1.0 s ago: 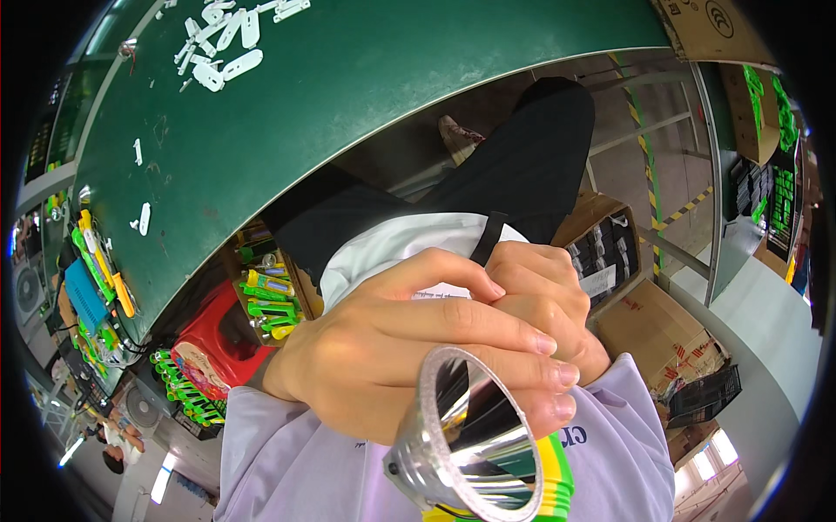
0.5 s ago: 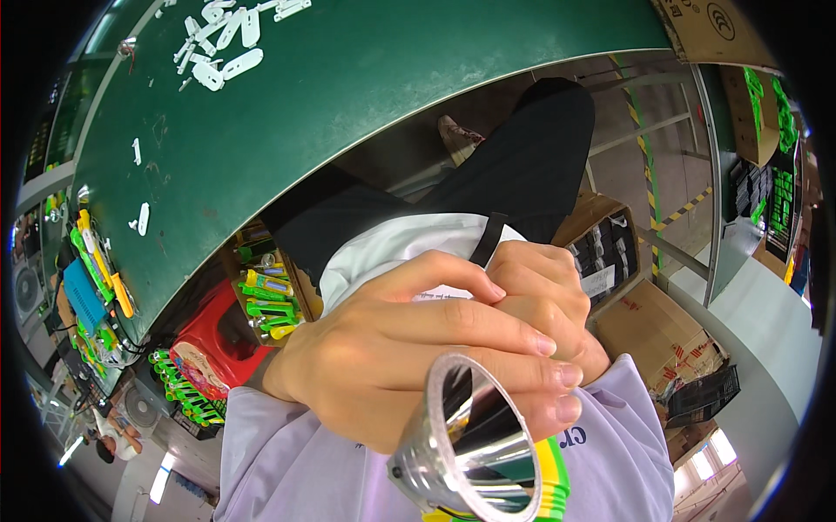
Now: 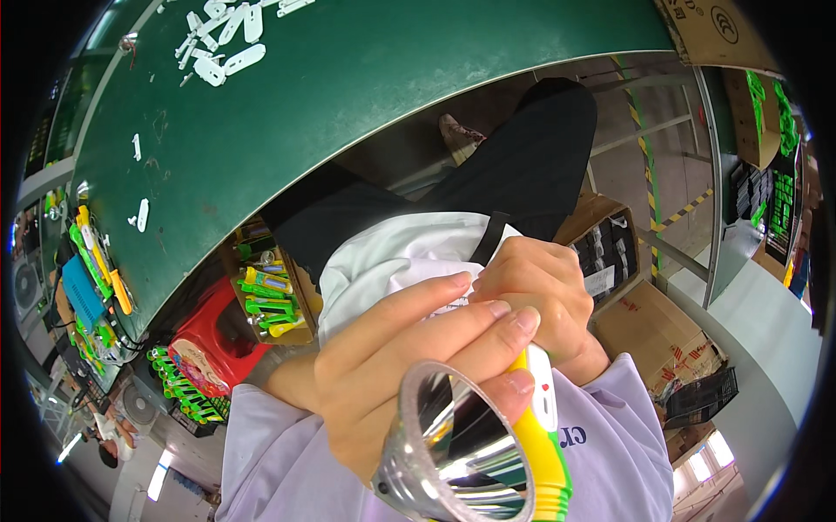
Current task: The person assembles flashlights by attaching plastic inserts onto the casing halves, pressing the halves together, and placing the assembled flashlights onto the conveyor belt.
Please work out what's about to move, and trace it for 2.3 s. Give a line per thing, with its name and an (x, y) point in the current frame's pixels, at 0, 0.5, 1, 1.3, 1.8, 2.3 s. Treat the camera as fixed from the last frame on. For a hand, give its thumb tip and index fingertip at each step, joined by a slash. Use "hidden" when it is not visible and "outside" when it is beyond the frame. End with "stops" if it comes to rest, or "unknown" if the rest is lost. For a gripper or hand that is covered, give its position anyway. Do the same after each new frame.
yellow and green flashlight with silver reflector: (538, 437) (494, 360) (493, 130) (470, 87) (475, 106) (574, 98)
left hand: (501, 401)/(509, 382) (507, 367)/(497, 284) (498, 104)/(483, 84) (434, 25)/(475, 41) outside/(509, 3) outside
right hand: (454, 339)/(486, 308) (455, 296)/(483, 265) (443, 183)/(484, 147) (433, 158)/(486, 98) (450, 157)/(432, 112) (544, 124)/(538, 75)

